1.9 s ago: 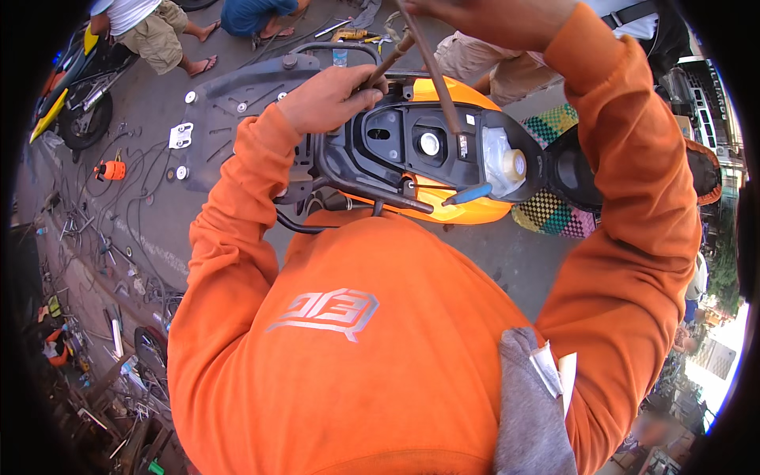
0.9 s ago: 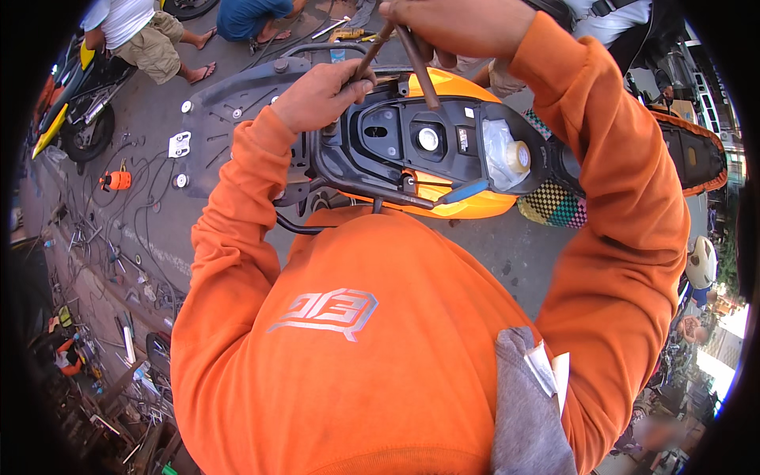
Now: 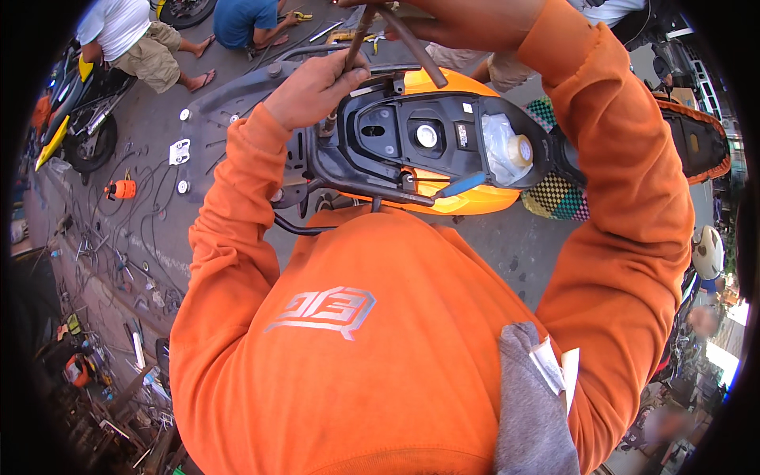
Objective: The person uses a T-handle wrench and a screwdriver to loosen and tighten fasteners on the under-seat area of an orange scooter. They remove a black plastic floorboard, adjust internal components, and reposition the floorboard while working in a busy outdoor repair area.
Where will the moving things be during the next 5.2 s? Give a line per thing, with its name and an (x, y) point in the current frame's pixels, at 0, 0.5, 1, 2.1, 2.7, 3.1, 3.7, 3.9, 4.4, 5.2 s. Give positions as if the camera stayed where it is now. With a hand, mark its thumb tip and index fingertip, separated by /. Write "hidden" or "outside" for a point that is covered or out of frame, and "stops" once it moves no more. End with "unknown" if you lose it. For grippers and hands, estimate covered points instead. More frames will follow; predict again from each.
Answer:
rusty metal T-handle socket wrench: (367, 20) (356, 44) (351, 66) (358, 60) (340, 55) (322, 71) (303, 84) (294, 95) (323, 71) (353, 60)
left hand: (365, 74)/(361, 73) (361, 82)/(355, 79) (350, 99)/(348, 87) (343, 100)/(346, 94) (333, 116)/(335, 105) (327, 115)/(329, 108) (315, 130)/(310, 127) (314, 132)/(311, 128) (323, 124)/(314, 119) (319, 123)/(315, 105)
right hand: (404, 16)/outside (405, 22)/(383, 18) (361, 39)/(357, 24) (405, 35)/(369, 19) (389, 11)/(343, 7) (371, 21)/(328, 17) (329, 31)/(293, 17) (327, 30)/(304, 19) (354, 0)/outside (355, 20)/(369, 9)

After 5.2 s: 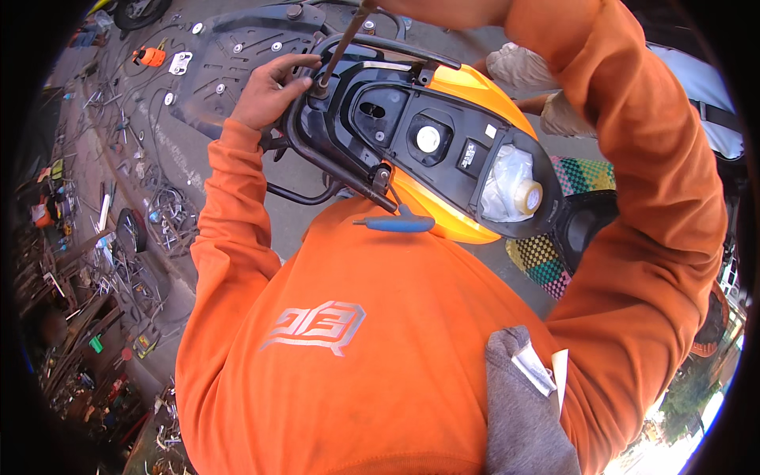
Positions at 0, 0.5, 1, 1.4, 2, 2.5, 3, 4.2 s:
rusty metal T-handle socket wrench: (349, 36) (370, 24) (380, 36) (380, 20) (358, 36) (372, 27) (354, 34) (353, 35)
left hand: (316, 82)/(322, 62) (345, 74)/(343, 67) (354, 73)/(357, 62) (352, 70)/(355, 59) (344, 71)/(344, 66) (341, 71)/(345, 61) (208, 27)/(189, 35) (196, 43)/(196, 52)
right hand: outside (405, 1)/outside outside outside (381, 12)/outside (424, 8)/outside outside (398, 23)/(389, 7)

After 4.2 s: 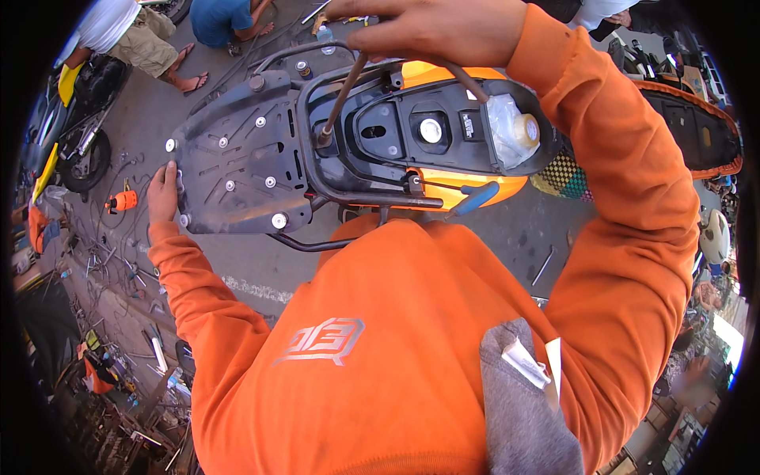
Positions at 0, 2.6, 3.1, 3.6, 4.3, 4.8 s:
rusty metal T-handle socket wrench: (354, 74) (348, 93) (360, 94) (336, 97) (340, 91) (375, 97)
left hand: (170, 161)/(173, 170) (218, 112)/(206, 127) (222, 112)/(210, 123) (224, 114)/(213, 125) (225, 109)/(213, 121) (222, 105)/(213, 114)
right hand: (388, 47)/(370, 36) (409, 45)/(451, 55) (381, 70)/(463, 105) (360, 56)/(429, 83) (391, 52)/(395, 35) (435, 53)/(457, 59)

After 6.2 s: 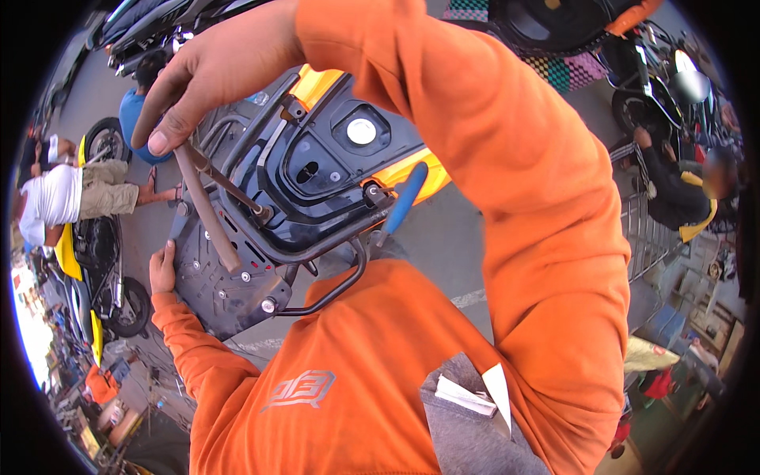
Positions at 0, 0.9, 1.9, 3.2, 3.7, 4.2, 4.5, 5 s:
rusty metal T-handle socket wrench: (208, 172) (192, 160) (245, 182) (314, 103) (242, 145) (232, 149) (204, 198) (204, 191)
left hand: (168, 241)/(173, 255) (184, 238)/(185, 250) (186, 233)/(186, 235) (194, 225)/(192, 221) (193, 204)/(175, 192) (195, 206)/(181, 200) (190, 183)/(198, 184) (198, 208)/(211, 211)
right hand: (149, 163)/(151, 149) (232, 166)/(173, 142) (211, 86)/(237, 108) (313, 38)/(318, 27) (214, 83)/(231, 86) (197, 85)/(222, 78) (160, 156)/(184, 129) (204, 174)/(189, 128)

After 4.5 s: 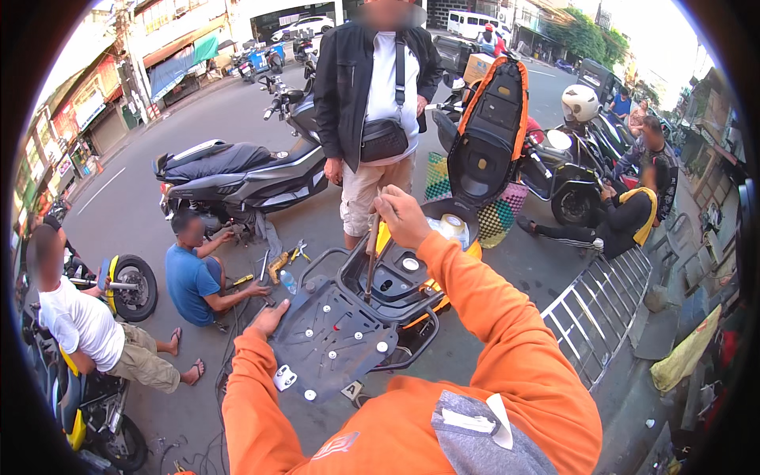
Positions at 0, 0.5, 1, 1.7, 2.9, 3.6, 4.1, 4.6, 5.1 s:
rusty metal T-handle socket wrench: (375, 240) (374, 238) (388, 231) (388, 240) (384, 238) (377, 242) (380, 246) (380, 244) (380, 238)
left hand: (285, 299)/(280, 311) (296, 312)/(297, 326) (294, 310)/(296, 325) (293, 309)/(293, 320) (287, 310)/(290, 324) stops
right hand: (372, 207)/(372, 208) (385, 223)/(378, 205) (384, 202)/(383, 204) (387, 211)/(397, 203) (390, 215)/(386, 198) (374, 193)/(382, 208) (390, 214)/(374, 209) (369, 210)/(385, 205) (372, 192)/(367, 181)

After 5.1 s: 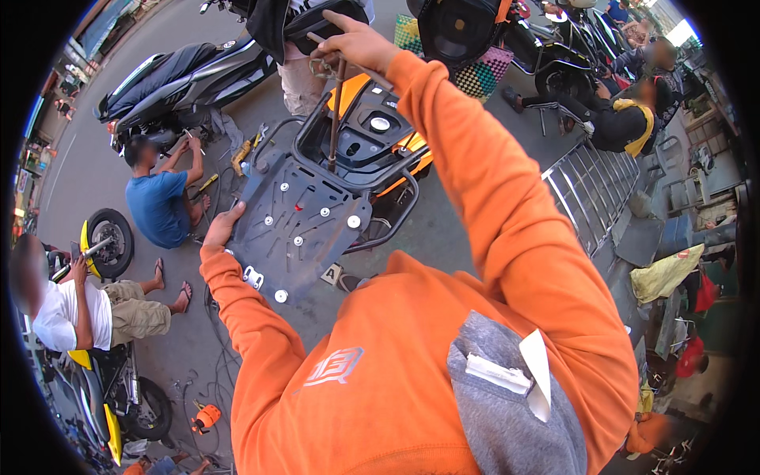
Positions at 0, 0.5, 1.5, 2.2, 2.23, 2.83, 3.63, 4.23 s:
left hand: (241, 201)/(248, 215) (241, 201)/(249, 216) (239, 210)/(248, 221) (239, 215)/(248, 225) (240, 215)/(248, 225) (230, 220)/(239, 232) (230, 215)/(240, 227) (335, 127)/(323, 122)
right hand: (324, 43)/(317, 34) (355, 59)/(332, 47) (340, 55)/(319, 58) (341, 47)/(339, 50) (340, 46)/(338, 50) (344, 46)/(355, 66) (335, 45)/(346, 43) (310, 43)/(294, 44)

